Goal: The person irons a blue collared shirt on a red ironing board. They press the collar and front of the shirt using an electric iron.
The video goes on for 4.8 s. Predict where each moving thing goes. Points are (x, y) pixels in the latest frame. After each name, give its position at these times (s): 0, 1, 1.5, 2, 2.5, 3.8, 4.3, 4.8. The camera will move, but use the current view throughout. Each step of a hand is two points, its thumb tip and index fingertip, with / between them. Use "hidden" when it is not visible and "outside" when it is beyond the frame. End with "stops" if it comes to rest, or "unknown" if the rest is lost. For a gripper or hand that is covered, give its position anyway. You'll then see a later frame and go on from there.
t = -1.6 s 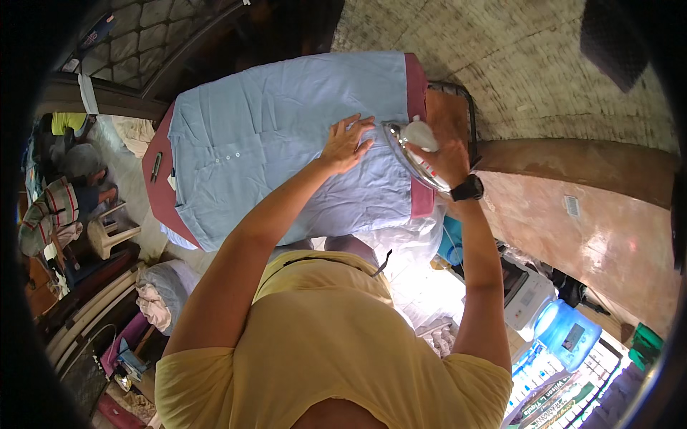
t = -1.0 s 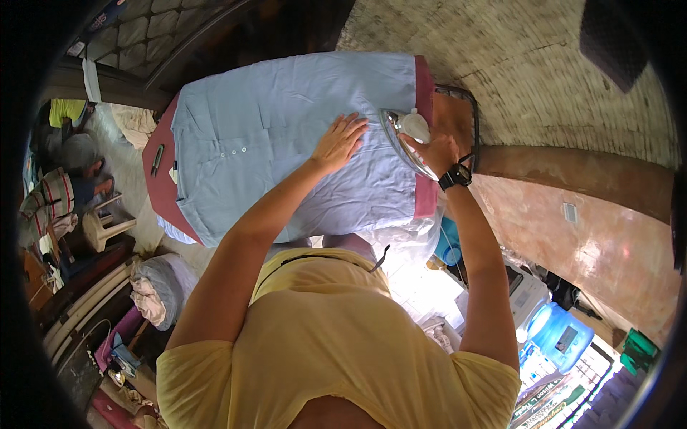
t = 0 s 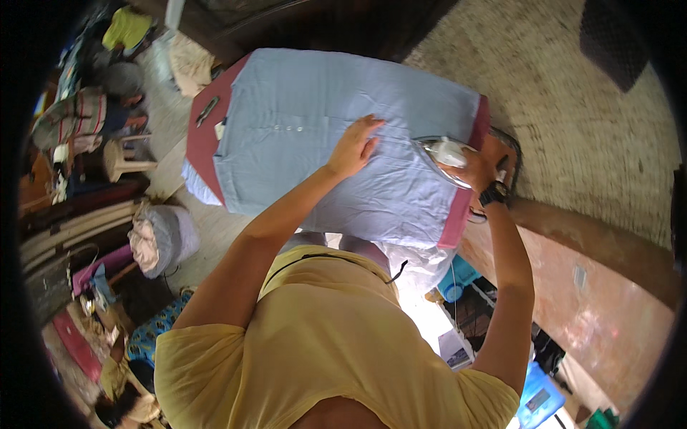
white and silver electric iron: (451, 160) (457, 160) (455, 162) (439, 158) (427, 144) (399, 135) (383, 145) (356, 130)
left hand: (377, 141)/(380, 124) (261, 114)/(250, 116) (247, 114)/(240, 119) stops
right hand: (442, 167)/(456, 153) (448, 168)/(458, 152) (451, 173)/(464, 158) (432, 169)/(448, 153) (419, 154)/(431, 138) (385, 144)/(402, 126) (369, 153)/(388, 138) (346, 141)/(364, 125)

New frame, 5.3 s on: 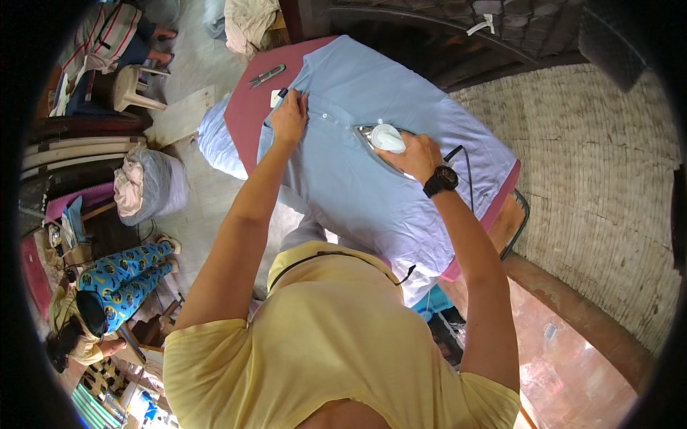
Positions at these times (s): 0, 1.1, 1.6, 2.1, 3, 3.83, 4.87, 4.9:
white and silver electric iron: (391, 148) (379, 142) (460, 193) (422, 170) (399, 156) (393, 154) (378, 136) (379, 135)
light blue buttoned shirt: (378, 152) (388, 156) (390, 161) (390, 160) (376, 154) (380, 159) stops
left hand: (306, 97)/(296, 101) (304, 98)/(294, 101) (303, 96)/(294, 100) (302, 96)/(291, 99) (312, 97)/(309, 91) (343, 124)/(343, 113) (331, 104)/(329, 97) (328, 100)/(326, 93)
right hand: (379, 152)/(398, 140) (363, 143)/(387, 141) (450, 198)/(465, 187) (411, 175)/(429, 160) (388, 157)/(410, 150) (382, 155)/(403, 149) (369, 137)/(391, 130) (369, 137)/(391, 129)

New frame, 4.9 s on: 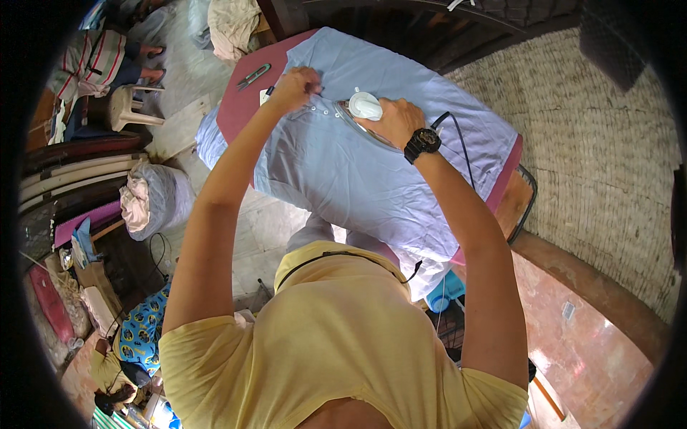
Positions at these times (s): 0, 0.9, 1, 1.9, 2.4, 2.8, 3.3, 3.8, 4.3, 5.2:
white and silver electric iron: (369, 119) (372, 113) (374, 110) (365, 98) (357, 101) (338, 96) (335, 89) (379, 140) (373, 141) (370, 144)
left hand: (315, 91)/(313, 85) (294, 101)/(294, 96) (303, 101)/(294, 97) (298, 97)/(297, 94) (291, 98)/(294, 91) (287, 97)/(292, 89) (279, 96)/(278, 91) (287, 112)/(278, 108) (276, 117)/(273, 111) (286, 128)/(293, 108)
right hand: (359, 122)/(381, 112) (357, 115)/(383, 105) (360, 110)/(385, 100) (354, 103)/(371, 87) (348, 109)/(364, 89) (329, 103)/(348, 83) (322, 95)/(344, 77) (368, 147)/(388, 131) (361, 151)/(383, 134) (359, 151)/(380, 137)

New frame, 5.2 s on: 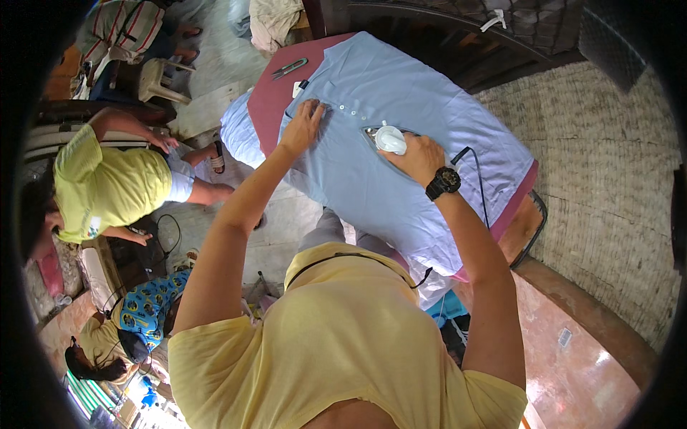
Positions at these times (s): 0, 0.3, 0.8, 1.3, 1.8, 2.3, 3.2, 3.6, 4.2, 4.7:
white and silver electric iron: (394, 148) (397, 155) (413, 169) (365, 138) (351, 133) (339, 140) (329, 141) (325, 136) (349, 157) (342, 154)
left hand: (314, 122)/(324, 104) (318, 121)/(329, 108) (322, 121)/(330, 111) (321, 127)/(328, 118) (308, 126)/(315, 118) (315, 100)/(312, 93) (312, 99)/(313, 96) (312, 97)/(313, 94) (332, 109)/(343, 101) (333, 109)/(342, 99)
right hand: (383, 153)/(404, 144) (386, 159)/(406, 148) (397, 166)/(421, 161) (347, 135)/(375, 129) (334, 130)/(360, 127) (321, 136)/(349, 139) (312, 133)/(334, 133) (309, 129)/(331, 127) (335, 146)/(351, 155) (329, 140)/(338, 150)

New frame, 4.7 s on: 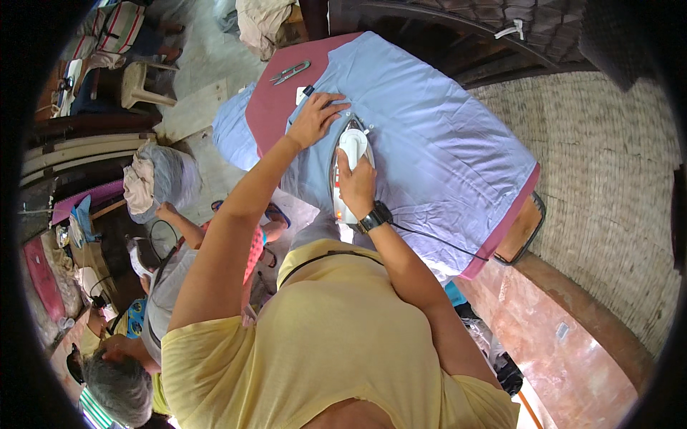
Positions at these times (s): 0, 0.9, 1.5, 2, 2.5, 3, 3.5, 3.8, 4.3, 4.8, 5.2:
white and silver electric iron: (352, 164) (361, 165) (421, 158) (462, 181) (438, 163) (470, 187) (448, 171) (429, 159) (498, 221) (517, 232) (520, 240)
left hand: (339, 115)/(349, 105) (338, 114)/(350, 105) (375, 141)/(386, 125) (379, 146)/(383, 126) (377, 146)/(382, 126) (379, 145)/(383, 125) (378, 145)/(383, 126) (362, 148)/(367, 133) (375, 173)/(375, 162) (485, 196)/(497, 201) (484, 196)/(490, 201)
right hand: (338, 150)/(346, 159) (350, 153)/(358, 159) (434, 141)/(433, 159) (470, 171)/(471, 184) (447, 152)/(446, 166) (480, 178)/(478, 188) (452, 159)/(456, 173) (417, 158)/(434, 157) (513, 197)/(508, 200) (533, 216)/(528, 226) (533, 228)/(534, 237)

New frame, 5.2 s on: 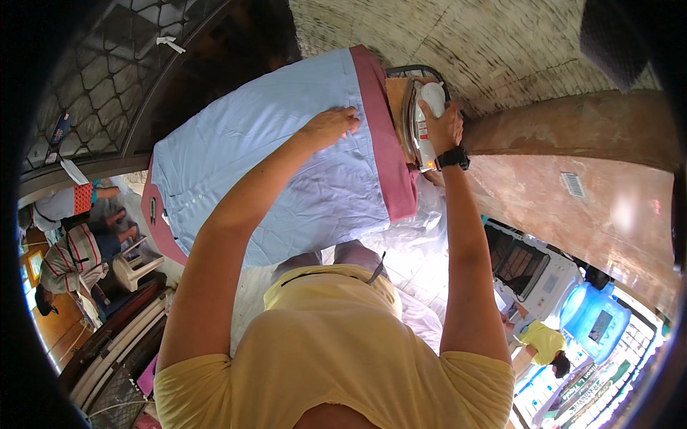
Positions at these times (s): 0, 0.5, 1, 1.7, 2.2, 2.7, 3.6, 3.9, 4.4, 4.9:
light blue buttoned shirt: (270, 163) (274, 162) (268, 166) (272, 167) (271, 169) (270, 167) (258, 174) stops
left hand: (340, 133)/(349, 131) (351, 129)/(359, 128) (361, 142)/(369, 129) (187, 209)/(187, 213) (189, 205)/(183, 208) (191, 207)/(187, 206) (203, 225)/(192, 209) (199, 222)/(190, 211) (202, 219)/(188, 208) (211, 217)/(198, 204)
right hand: (419, 101)/(443, 105) (356, 151)/(367, 147) (381, 177)/(390, 164) (341, 130)/(342, 107) (339, 133)/(340, 107) (341, 132)/(343, 107) (315, 139)/(311, 115) (212, 220)/(203, 214) (209, 214)/(207, 210) (255, 196)/(243, 176)

